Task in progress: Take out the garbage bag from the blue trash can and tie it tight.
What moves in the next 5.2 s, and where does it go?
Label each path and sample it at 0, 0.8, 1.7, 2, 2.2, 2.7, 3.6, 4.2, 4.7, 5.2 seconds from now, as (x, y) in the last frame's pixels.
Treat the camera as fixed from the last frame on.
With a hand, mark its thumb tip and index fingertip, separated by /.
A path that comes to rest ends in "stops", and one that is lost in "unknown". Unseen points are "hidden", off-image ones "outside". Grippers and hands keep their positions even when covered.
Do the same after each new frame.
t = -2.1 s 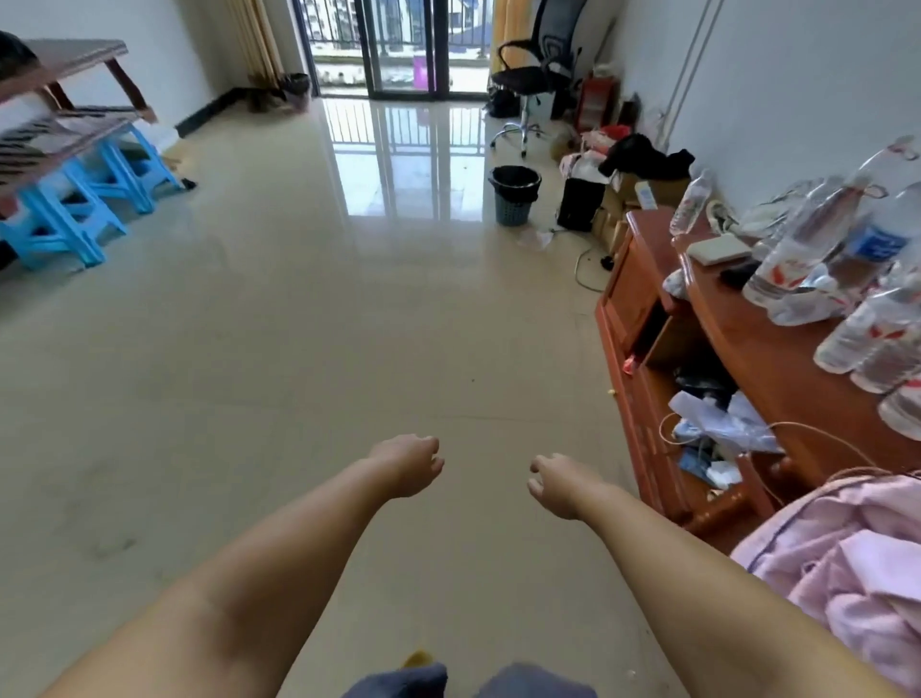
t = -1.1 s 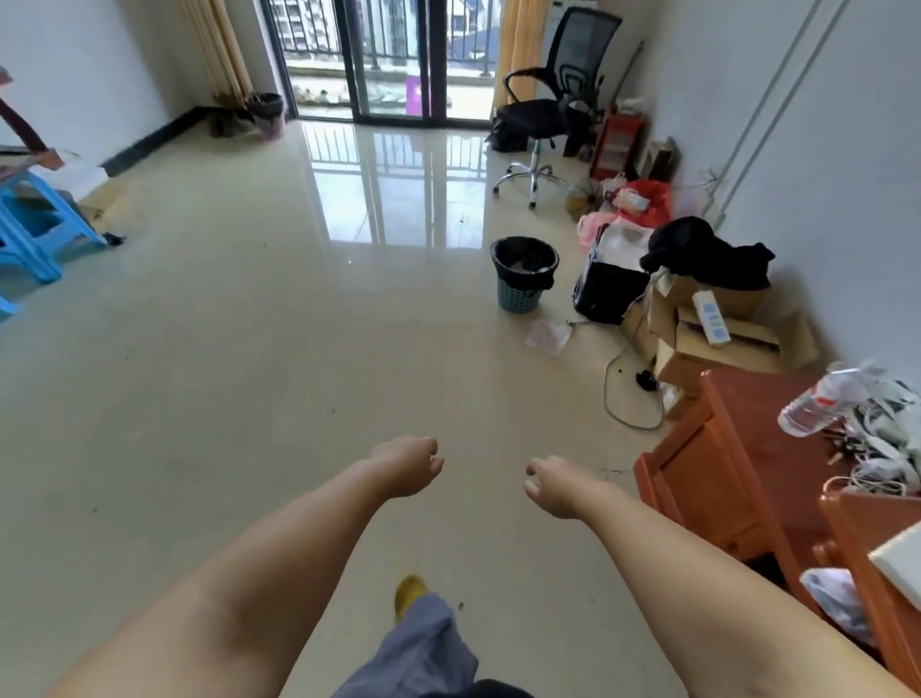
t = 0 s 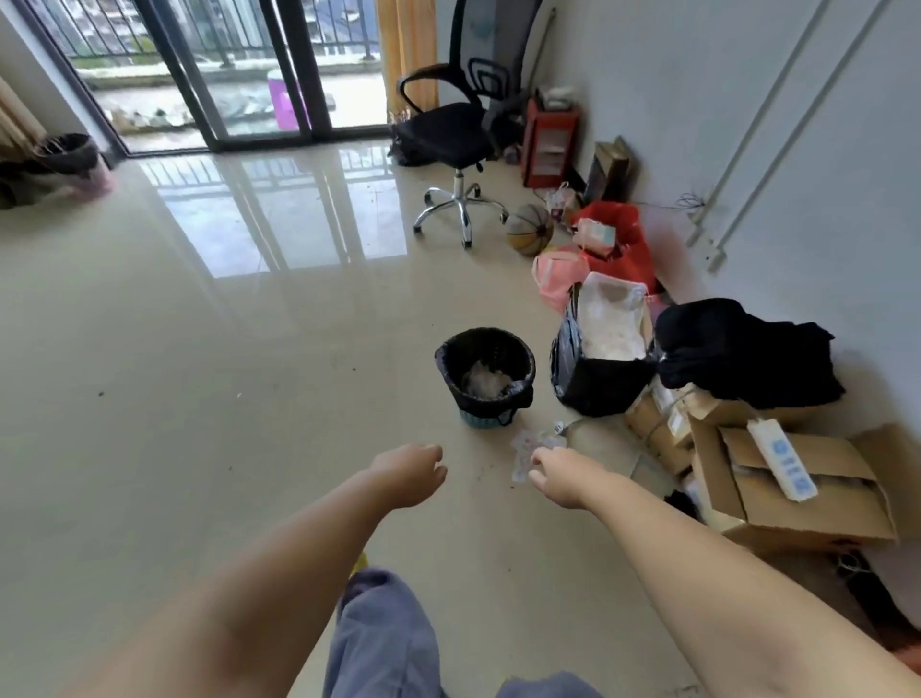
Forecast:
black garbage bag: (485, 371) (482, 371) (468, 387) (467, 386) (466, 385) (469, 386) (464, 380) (470, 387) (479, 388) (482, 390)
left hand: (443, 460)/(435, 453) (453, 382)/(453, 387) (452, 414)/(457, 416) (440, 413)/(443, 415) (429, 399)/(430, 401) (427, 384)/(425, 384) (454, 395)/(461, 378) (440, 357)/(442, 357) (470, 395)/(471, 380) (458, 386)/(469, 386)
right hand: (534, 465)/(538, 463) (493, 399)/(499, 411) (499, 411)/(485, 428) (501, 416)/(501, 418) (510, 416)/(506, 415) (503, 400)/(500, 408) (451, 395)/(465, 381) (484, 395)/(487, 391) (468, 387)/(459, 385) (507, 375)/(506, 364)

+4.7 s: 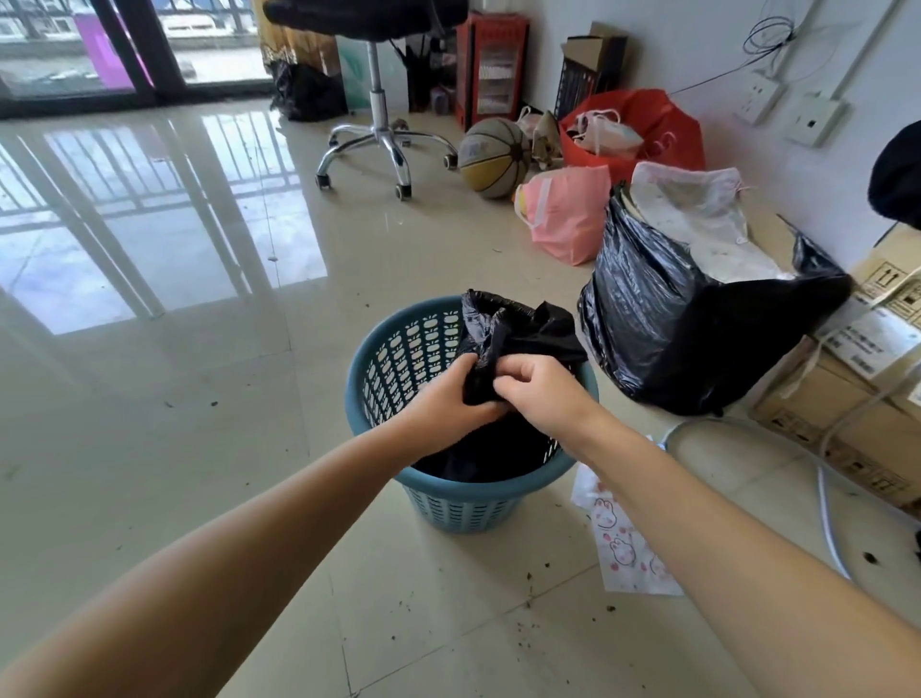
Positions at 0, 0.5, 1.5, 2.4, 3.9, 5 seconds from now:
black garbage bag: (504, 389) (499, 393) (490, 403) (507, 310) (500, 507) (490, 476)
blue plastic trash can: (463, 417) (463, 417) (463, 417) (441, 402) (352, 349) (352, 349)
left hand: (501, 404)/(493, 365) (463, 386)/(493, 380) (465, 364)/(501, 353) (377, 412)/(380, 420) (470, 418)/(487, 430) (500, 350)/(511, 348)
right hand: (494, 382)/(468, 382) (570, 342)/(557, 320) (471, 376)/(456, 351) (590, 248)/(602, 227) (507, 431)/(505, 429) (530, 325)/(513, 341)

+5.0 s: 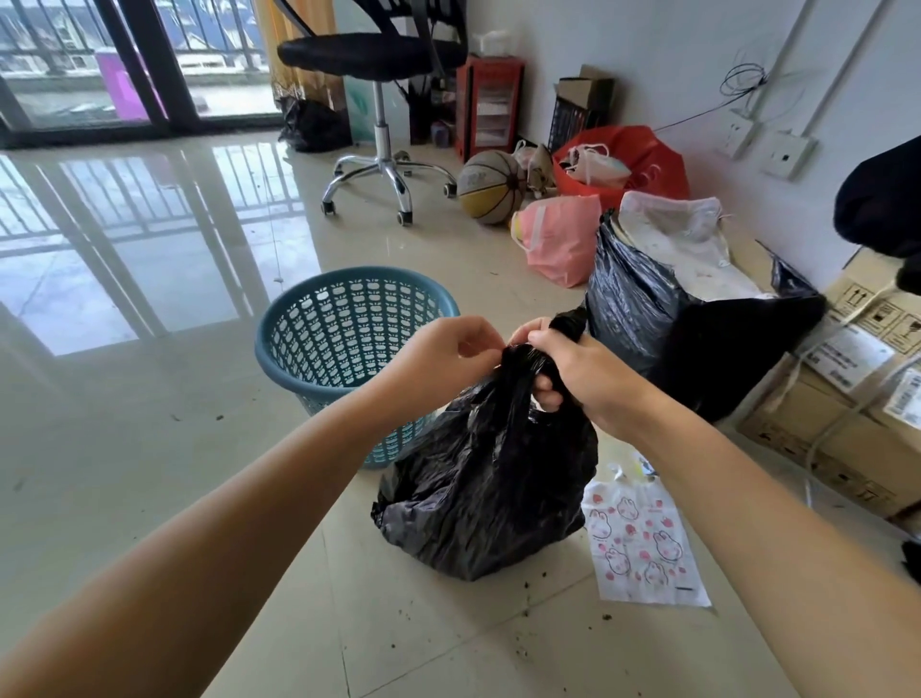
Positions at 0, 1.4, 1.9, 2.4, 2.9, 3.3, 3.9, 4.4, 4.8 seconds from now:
black garbage bag: (489, 472) (501, 502) (485, 486) (482, 512) (481, 512) (472, 522) stops
left hand: (498, 356)/(508, 355) (489, 392)/(509, 395) (431, 407)/(423, 423) (329, 472)/(317, 473) (476, 391)/(500, 397) (511, 402)/(526, 400) (478, 383)/(473, 395) (487, 384)/(485, 397) (480, 378)/(485, 386)
right hand: (525, 335)/(510, 348) (513, 398)/(488, 389) (572, 366)/(557, 378) (659, 460)/(654, 486) (573, 364)/(567, 366) (535, 375)/(515, 382) (535, 370)/(523, 372) (509, 368)/(502, 366) (490, 401)/(485, 400)

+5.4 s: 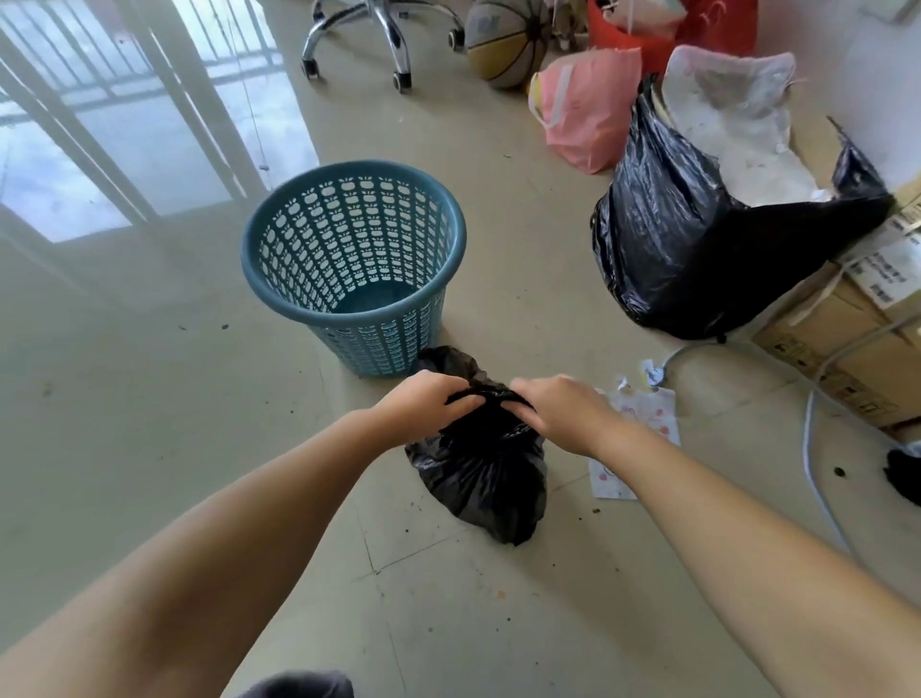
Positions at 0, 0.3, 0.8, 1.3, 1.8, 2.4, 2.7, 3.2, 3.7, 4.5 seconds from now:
black garbage bag: (482, 461) (518, 423) hidden hidden hidden hidden hidden hidden hidden hidden
left hand: (482, 398)/(454, 414) (518, 340)/(478, 371) unknown
right hand: (504, 398)/(518, 399) (556, 341)/(579, 354) unknown

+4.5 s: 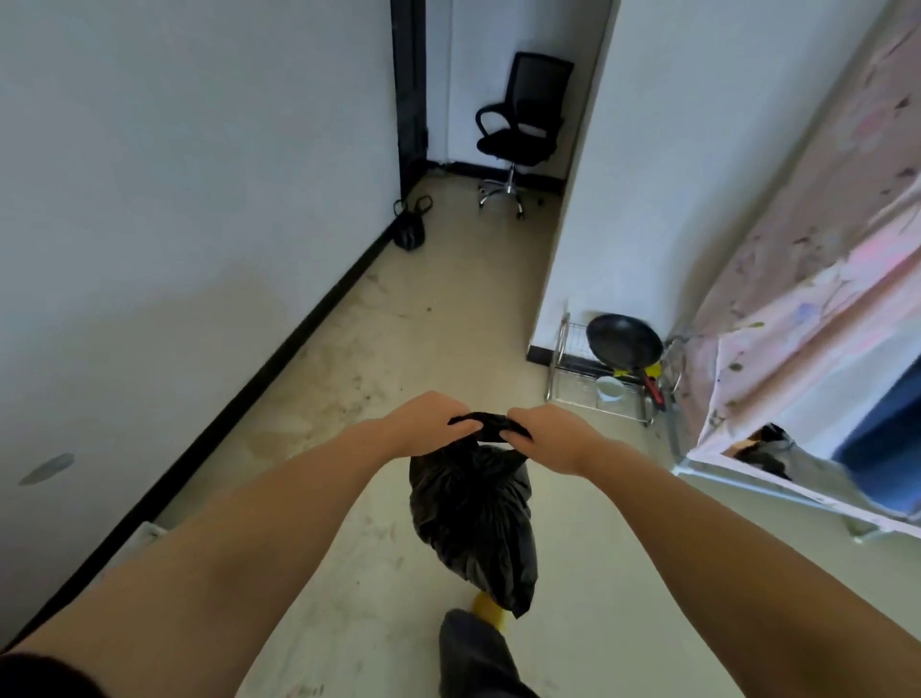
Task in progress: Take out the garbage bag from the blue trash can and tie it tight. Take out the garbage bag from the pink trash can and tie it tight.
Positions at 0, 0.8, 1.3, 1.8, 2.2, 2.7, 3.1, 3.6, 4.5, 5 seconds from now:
black garbage bag: (475, 511) (434, 272) (424, 215) (425, 181) (411, 166) (408, 179) (395, 210) (393, 230) stops
left hand: (478, 420)/(451, 437) (430, 202)/(419, 210) (422, 156)/(414, 163) (420, 133)/(414, 144) (408, 125)/(402, 132) (391, 145)/(391, 147) (369, 159)/(368, 162) (367, 161)/(366, 163) (361, 114)/(360, 118) (362, 144)/(357, 150)
right hand: (503, 430)/(517, 437) (445, 201)/(451, 206) (433, 159)/(439, 165) (430, 136)/(435, 142) (417, 125)/(421, 128) (398, 140)/(402, 146) (392, 184)/(396, 184) (398, 205)/(399, 209) (383, 114)/(383, 118) (368, 134)/(360, 142)

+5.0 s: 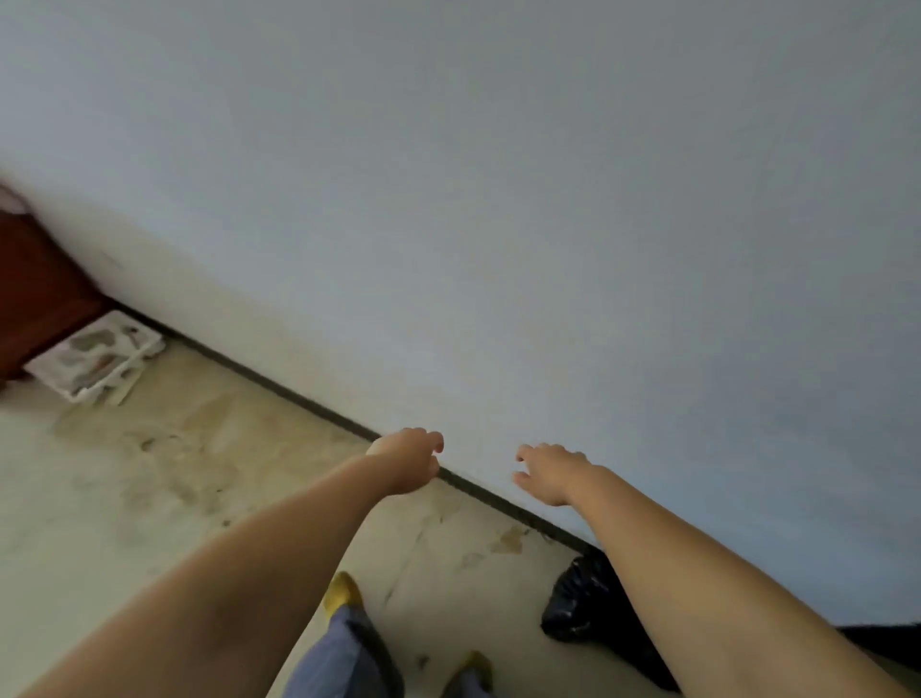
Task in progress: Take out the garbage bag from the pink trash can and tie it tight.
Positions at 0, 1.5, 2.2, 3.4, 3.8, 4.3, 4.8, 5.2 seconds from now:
left hand: (432, 452)/(439, 443) outside outside outside outside outside outside outside
right hand: (513, 469)/(519, 453) outside outside outside outside outside outside outside

